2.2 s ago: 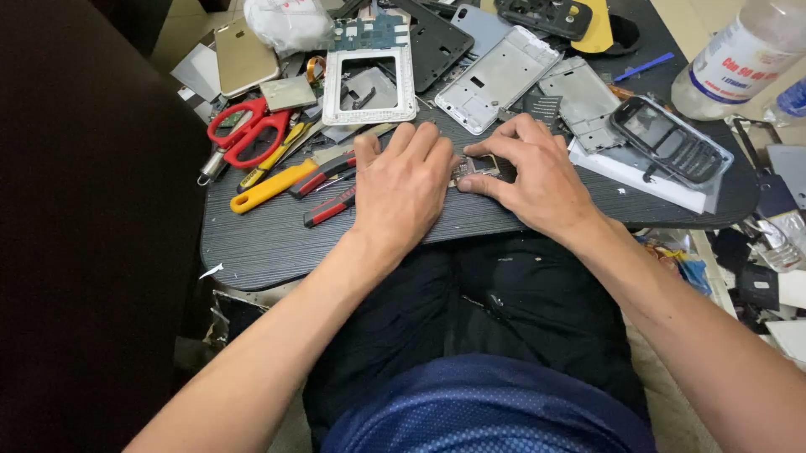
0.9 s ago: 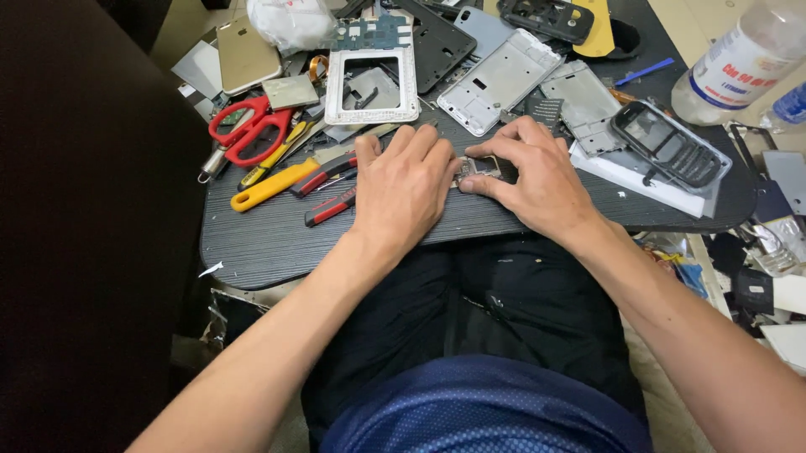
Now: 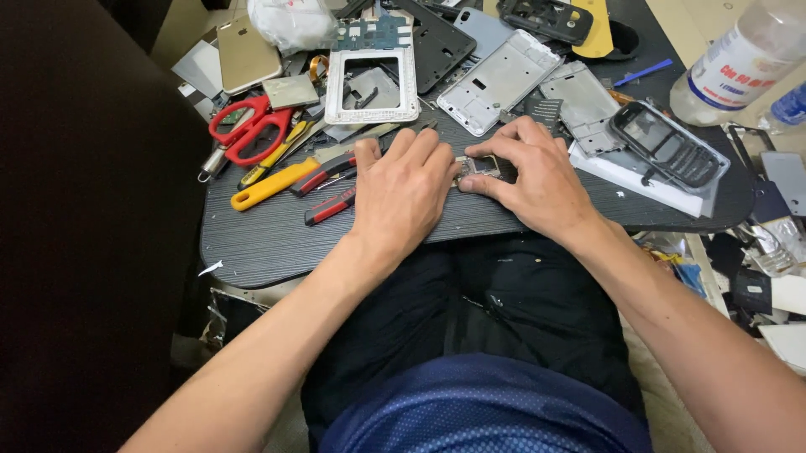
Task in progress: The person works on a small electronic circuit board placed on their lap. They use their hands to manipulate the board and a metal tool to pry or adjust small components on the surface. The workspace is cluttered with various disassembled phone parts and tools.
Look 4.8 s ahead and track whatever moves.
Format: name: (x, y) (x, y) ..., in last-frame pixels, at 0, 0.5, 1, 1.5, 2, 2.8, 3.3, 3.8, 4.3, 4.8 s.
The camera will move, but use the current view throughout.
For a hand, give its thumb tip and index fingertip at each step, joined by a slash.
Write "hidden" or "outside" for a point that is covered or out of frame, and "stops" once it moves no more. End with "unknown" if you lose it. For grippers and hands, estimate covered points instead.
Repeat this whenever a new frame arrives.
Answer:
left hand: (460, 155)/(441, 162) (457, 155)/(439, 163) (458, 163)/(443, 167) (440, 153)/(428, 155) (448, 162)/(434, 168) (450, 161)/(434, 169) (453, 164)/(433, 172) (451, 165)/(437, 173) (453, 168)/(434, 174) (448, 159)/(429, 168)
right hand: (463, 185)/(469, 154) (461, 185)/(468, 154) (464, 183)/(469, 152) (467, 182)/(488, 136) (462, 195)/(464, 144) stops

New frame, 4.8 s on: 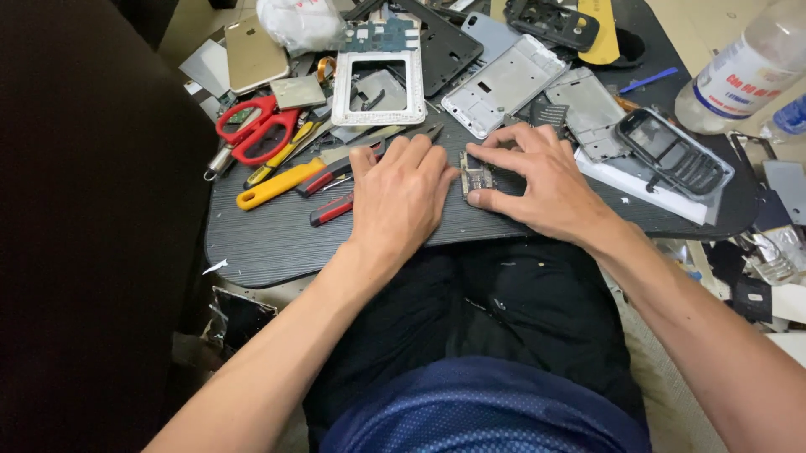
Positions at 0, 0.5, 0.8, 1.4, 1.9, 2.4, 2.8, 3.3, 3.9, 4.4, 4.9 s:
thin metal pry tool: hidden hidden hidden hidden (439, 174) (443, 169) (454, 149) (460, 151) (458, 149) hidden hidden
left hand: (453, 161)/(433, 170) (457, 169)/(440, 175) (455, 170)/(438, 175) (457, 166)/(437, 173) (451, 175)/(433, 176) (455, 173)/(434, 169) (468, 143)/(439, 149) (468, 156)/(445, 150) (470, 153)/(445, 145) (462, 151)/(440, 145) (461, 164)/(436, 165)
right hand: (470, 198)/(466, 149) (471, 196)/(468, 145) (471, 196)/(468, 145) (469, 196)/(468, 144) (466, 197)/(478, 136) (472, 199)/(479, 133) (470, 202)/(483, 140) (468, 203)/(480, 145) (465, 202)/(482, 150) (463, 202)/(482, 150) (470, 195)/(479, 140)

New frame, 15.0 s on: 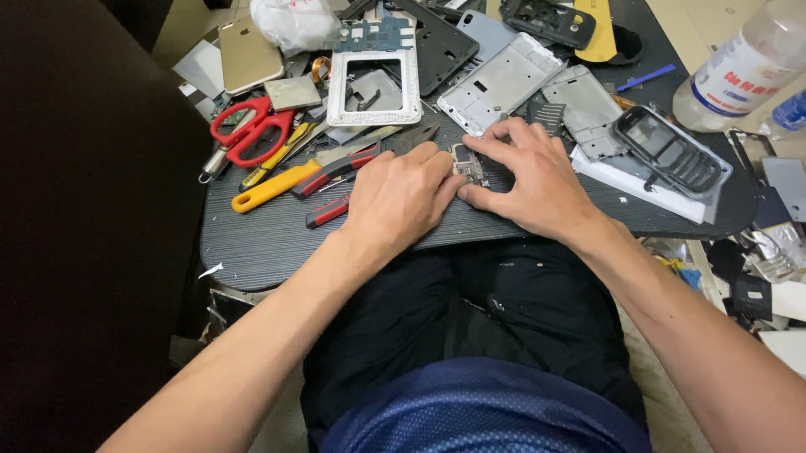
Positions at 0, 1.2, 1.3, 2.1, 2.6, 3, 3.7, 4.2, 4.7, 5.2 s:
left hand: (455, 176)/(436, 180) (453, 178)/(436, 187) (453, 181)/(437, 187) (455, 181)/(449, 184) (450, 184)/(448, 184) (451, 184)/(449, 178) (462, 184)/(450, 179) (456, 185)/(452, 176) (454, 187)/(450, 178) (467, 189)/(451, 180)

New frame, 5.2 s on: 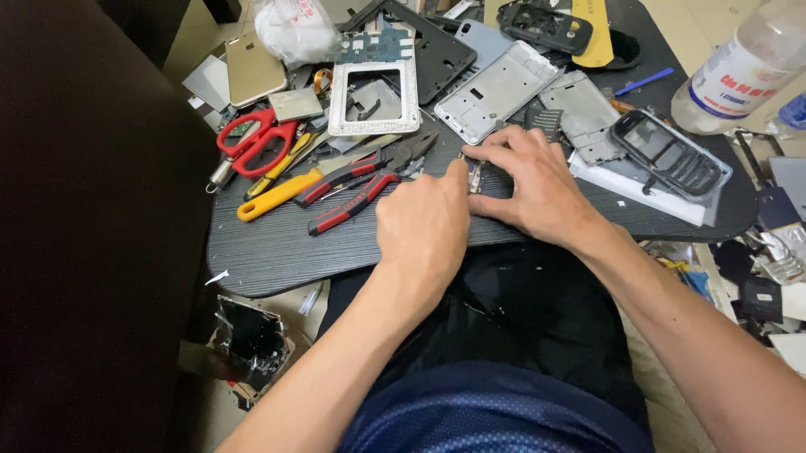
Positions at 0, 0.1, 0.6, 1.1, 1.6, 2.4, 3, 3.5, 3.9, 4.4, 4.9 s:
left hand: (463, 196)/(448, 188) (464, 196)/(447, 186) (454, 195)/(431, 191) (450, 162)/(440, 170) (459, 170)/(444, 181) stops

